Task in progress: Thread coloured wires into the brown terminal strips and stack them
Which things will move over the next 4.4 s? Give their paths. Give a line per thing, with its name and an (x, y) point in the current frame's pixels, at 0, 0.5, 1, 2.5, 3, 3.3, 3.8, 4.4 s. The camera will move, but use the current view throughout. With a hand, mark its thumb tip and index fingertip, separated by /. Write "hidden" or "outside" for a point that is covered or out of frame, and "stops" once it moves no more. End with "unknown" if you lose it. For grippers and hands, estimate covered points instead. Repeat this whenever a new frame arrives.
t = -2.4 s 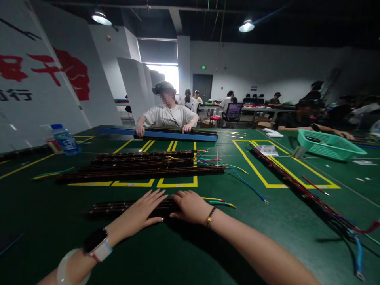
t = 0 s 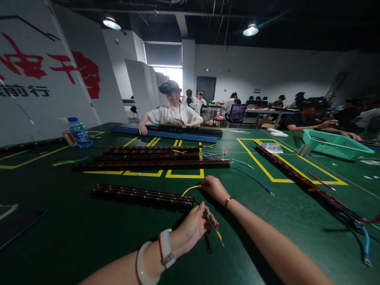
right hand: (201, 186)/(203, 186) (217, 199)/(214, 199) (215, 198)/(212, 198) (205, 220)/(199, 213) (212, 211)/(211, 211) (212, 190)/(212, 189) (202, 184)/(202, 181) (211, 197)/(206, 196)

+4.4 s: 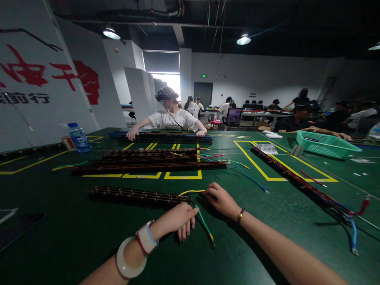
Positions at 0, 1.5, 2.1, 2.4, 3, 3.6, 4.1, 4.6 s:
left hand: (203, 208)/(193, 225) (204, 211)/(198, 223) (204, 206)/(205, 211) (200, 202)/(204, 205) (197, 198)/(199, 201) (199, 198)/(201, 200) (197, 200)/(198, 205) (198, 199)/(196, 207)
right hand: (208, 196)/(203, 196) (206, 195)/(203, 191) (207, 205)/(207, 204) (203, 213)/(203, 210) (203, 217)/(205, 214) (205, 203)/(205, 205) (208, 188)/(207, 188) (208, 193)/(206, 189)

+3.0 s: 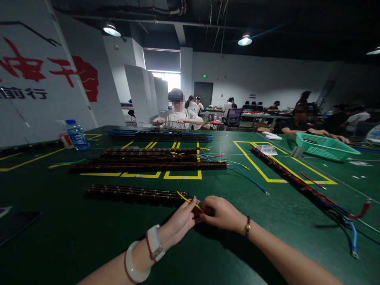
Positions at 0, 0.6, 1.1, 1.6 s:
right hand: (203, 217)/(205, 214) (205, 204)/(205, 206) (208, 188)/(208, 188) (209, 194)/(206, 189)

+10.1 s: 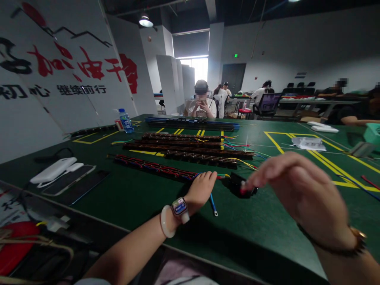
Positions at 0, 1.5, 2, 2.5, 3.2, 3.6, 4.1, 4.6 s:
left hand: (215, 182)/(219, 178) (209, 185)/(217, 191) (220, 185)/(223, 183) unknown
right hand: (263, 165)/(247, 170) (213, 179)/(220, 189) (224, 187)/(223, 186) (225, 186)/(223, 186) (230, 173)/(230, 175) (232, 186)/(222, 179) (218, 172)/(216, 174) (209, 176)/(206, 166)

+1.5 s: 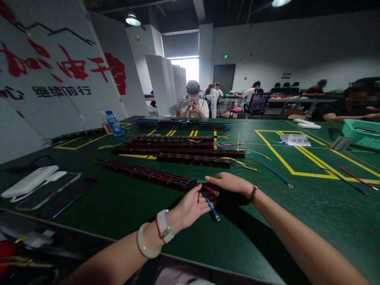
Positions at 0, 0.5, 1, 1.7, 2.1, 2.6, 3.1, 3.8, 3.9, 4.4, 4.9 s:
left hand: (203, 186)/(211, 192) (215, 186)/(217, 184) unknown
right hand: (206, 180)/(214, 190) (218, 187)/(217, 186) (219, 186)/(217, 186) (224, 173)/(224, 174) (226, 186)/(216, 180) (211, 173)/(210, 174) (202, 177)/(199, 167) (229, 178)/(226, 174) (229, 178)/(226, 174) (222, 173)/(217, 163) (225, 168)/(223, 168)

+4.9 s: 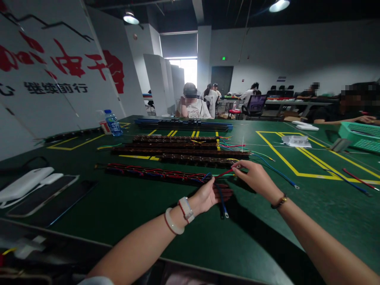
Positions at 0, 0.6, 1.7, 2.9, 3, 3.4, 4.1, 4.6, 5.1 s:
left hand: (214, 177)/(226, 186) (224, 184)/(226, 187) (224, 183)/(224, 187) (221, 184)/(224, 189) (221, 185)/(223, 190) (221, 184)/(224, 189) (221, 187)/(222, 189) (221, 188)/(225, 189) (219, 194)/(213, 202)
right hand: (234, 170)/(232, 169) (231, 196)/(231, 189) (226, 193)/(225, 192) (233, 176)/(241, 179) (231, 174)/(239, 176) (232, 179)/(230, 172) (207, 168)/(211, 172) (221, 163)/(217, 169) (223, 171)/(223, 172)

